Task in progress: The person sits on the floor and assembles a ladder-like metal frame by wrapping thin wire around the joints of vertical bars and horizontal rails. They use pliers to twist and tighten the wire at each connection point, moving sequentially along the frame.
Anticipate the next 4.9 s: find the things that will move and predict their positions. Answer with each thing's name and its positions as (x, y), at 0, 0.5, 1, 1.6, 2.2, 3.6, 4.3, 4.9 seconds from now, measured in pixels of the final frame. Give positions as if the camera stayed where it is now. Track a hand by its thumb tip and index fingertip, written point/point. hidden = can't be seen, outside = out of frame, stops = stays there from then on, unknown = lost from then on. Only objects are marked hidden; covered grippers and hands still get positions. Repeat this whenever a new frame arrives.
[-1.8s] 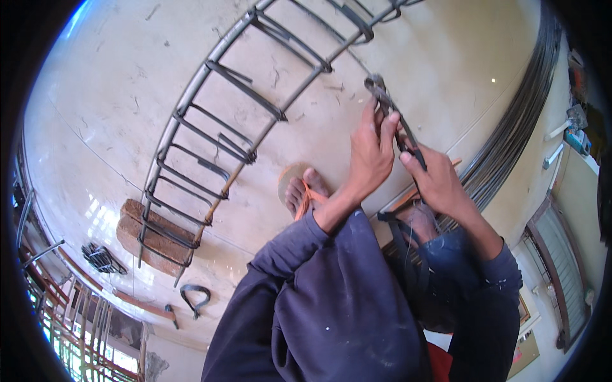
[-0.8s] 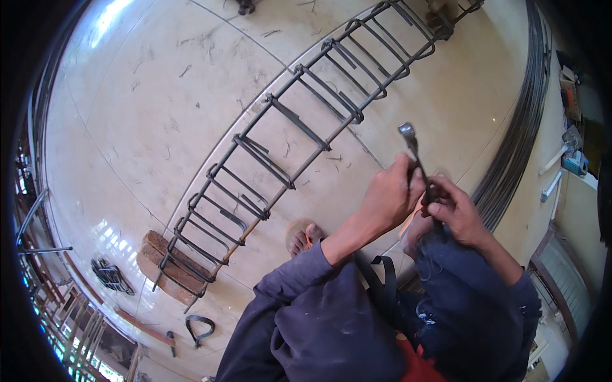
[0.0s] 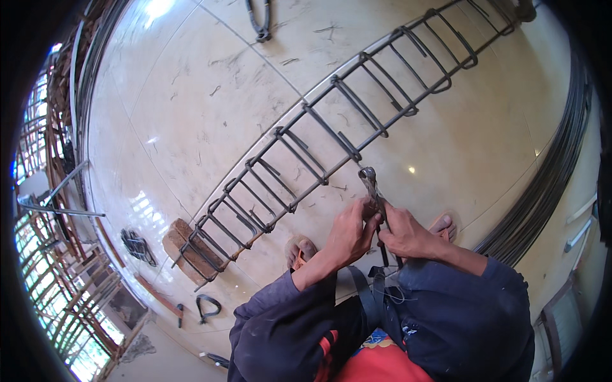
dark steel pincer pliers: (376, 202) (370, 207) (382, 204) (410, 188) (436, 156) hidden hidden (440, 161)
thin tie wire: (384, 263) (384, 246) (368, 222) (334, 236) (331, 206) (167, 182) (94, 240) (266, 251)
left hand: (376, 215)/(373, 201) (369, 209)/(362, 204) (353, 203)/(350, 204) (314, 198)/(313, 197) (310, 200)/(318, 193) (165, 197)/(172, 167) (91, 249)/(104, 224) (160, 265)/(202, 232)
right hand: (385, 225)/(371, 197) (376, 219)/(371, 203) (387, 212)/(381, 208) (428, 203)/(420, 187) (448, 170)/(451, 149) (350, 170)/(333, 171) (307, 165)/(277, 156) (324, 260)/(309, 251)

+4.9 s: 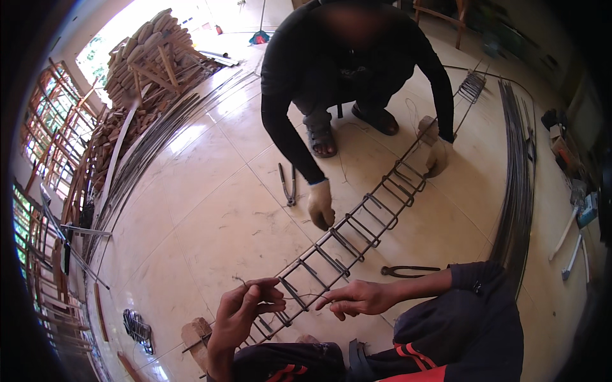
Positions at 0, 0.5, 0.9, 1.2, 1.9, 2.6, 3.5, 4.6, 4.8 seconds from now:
thin tie wire: (301, 296) (360, 290) (377, 300) (378, 303) (380, 305) (373, 299) (349, 296) (357, 297) (337, 294)
left hand: (251, 282)/(272, 280) (329, 265)/(338, 259) (355, 285)/(363, 286) (358, 287)/(364, 287) (360, 294)/(365, 297) (350, 290)/(355, 291) (332, 273)/(327, 269) (327, 272)/(323, 269) (317, 277)/(321, 276)
right hand: (331, 308)/(321, 313) (374, 300)/(370, 294) (391, 307)/(383, 300) (393, 309)/(382, 303) (392, 310)/(390, 304) (371, 276)/(363, 283) (334, 270)/(328, 270) (339, 274)/(333, 286) (344, 297)/(339, 302)

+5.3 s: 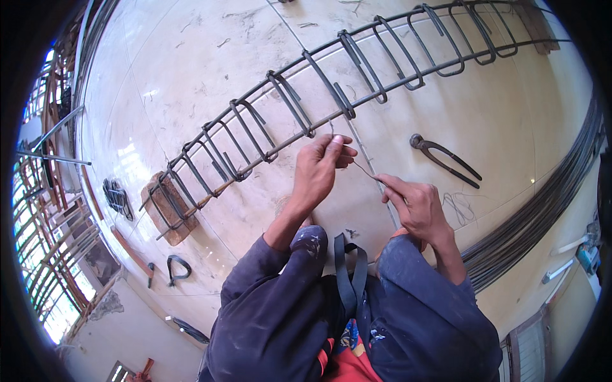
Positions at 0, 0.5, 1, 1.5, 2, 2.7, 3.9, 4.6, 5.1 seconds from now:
thin tie wire: (371, 176) (383, 156) (368, 145) (365, 143) (369, 138) (356, 87) (362, 62) (367, 58) (357, 65)
left hand: (337, 136)/(348, 142) (349, 154)/(350, 152) (345, 124)/(320, 107) (348, 102)/(348, 112) (344, 103)/(343, 108) (345, 107)/(343, 106) (349, 105)/(342, 107) (350, 101)/(342, 104) (347, 109)/(338, 108)
right hand: (390, 192)/(380, 175) (405, 174)/(392, 155) (382, 168)/(375, 146) (379, 166)/(373, 143) (383, 158)/(380, 139) (370, 75)/(372, 78) (364, 111)/(360, 96) (369, 120)/(352, 87) (363, 129)/(358, 112)

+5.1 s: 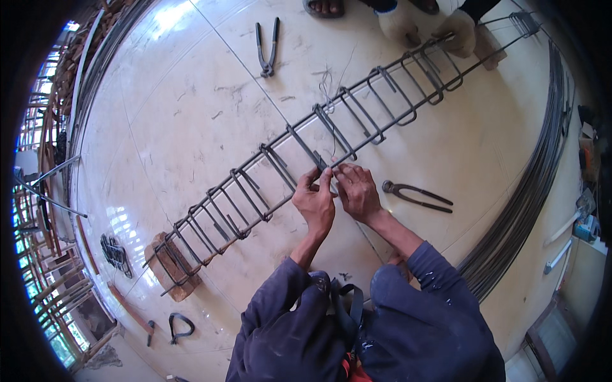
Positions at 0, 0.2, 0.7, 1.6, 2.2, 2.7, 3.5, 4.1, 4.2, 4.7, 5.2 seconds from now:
thin tie wire: (331, 129) (334, 123) (334, 122) (351, 170) (350, 186) (356, 170) (348, 149) (346, 185) (343, 184) (351, 170) (345, 171)
right hand: (342, 183)/(336, 169) (343, 181)/(334, 167) (331, 184)/(325, 155) (344, 189)/(350, 191) (357, 182)/(348, 173) (364, 185)/(363, 168) (347, 151)/(361, 130) (342, 160)/(345, 157) (341, 163)/(342, 157) (364, 167)/(354, 153) (346, 199)/(340, 189)

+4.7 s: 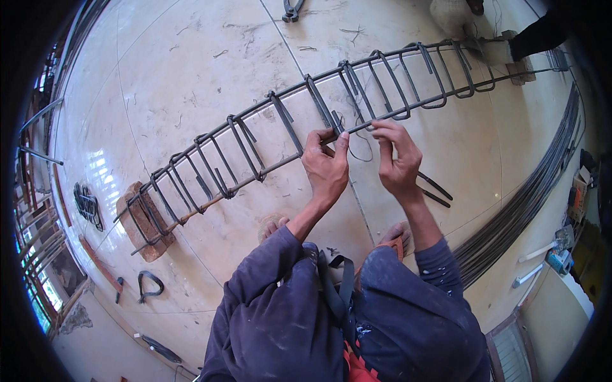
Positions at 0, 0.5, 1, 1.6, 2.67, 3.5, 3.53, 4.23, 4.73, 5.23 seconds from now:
thin tie wire: (365, 141) (356, 141) (363, 162) (369, 172) (358, 191) (354, 190) (354, 191) (381, 193) (355, 171) (395, 202)
left hand: (343, 134)/(331, 133) (343, 133)/(330, 133) (342, 134)/(329, 135) (344, 134)/(331, 136) (339, 132)/(325, 131) (328, 132)/(315, 132) (329, 132)/(315, 132) (342, 131)/(325, 128) (347, 136)/(334, 129) (337, 141)/(334, 136)
right hand: (380, 141)/(374, 125) (350, 171)/(346, 159) (351, 183)/(350, 174) (354, 203)/(352, 179) (356, 234)/(356, 193) (378, 227)/(366, 205) (376, 230)/(366, 204) (429, 144)/(400, 140) (355, 149)/(348, 136) (349, 152)/(341, 144)

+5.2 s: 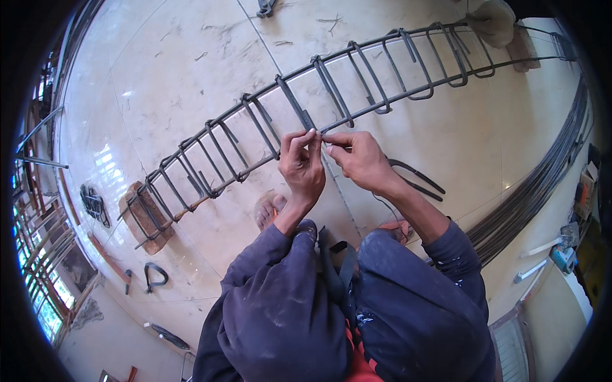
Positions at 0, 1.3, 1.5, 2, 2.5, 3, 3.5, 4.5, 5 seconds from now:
thin tie wire: (378, 199) (342, 196) (346, 198) (325, 211) (302, 170) (322, 207) (387, 149) (373, 177) (352, 191)
left hand: (317, 137)/(313, 132) (327, 143)/(323, 134) (324, 150)/(325, 141) (316, 146)/(314, 138) (293, 156)/(292, 143) (321, 196)/(329, 170) (318, 157)/(331, 158) (323, 145)/(334, 145) (319, 145)/(337, 148)
right hand: (328, 148)/(323, 139) (338, 140)/(333, 136) (337, 141)/(333, 137) (340, 139)/(338, 140) (329, 147)/(333, 148) (319, 145)/(331, 153) (332, 136)/(328, 145) (411, 173)/(417, 160) (422, 190)/(429, 174)

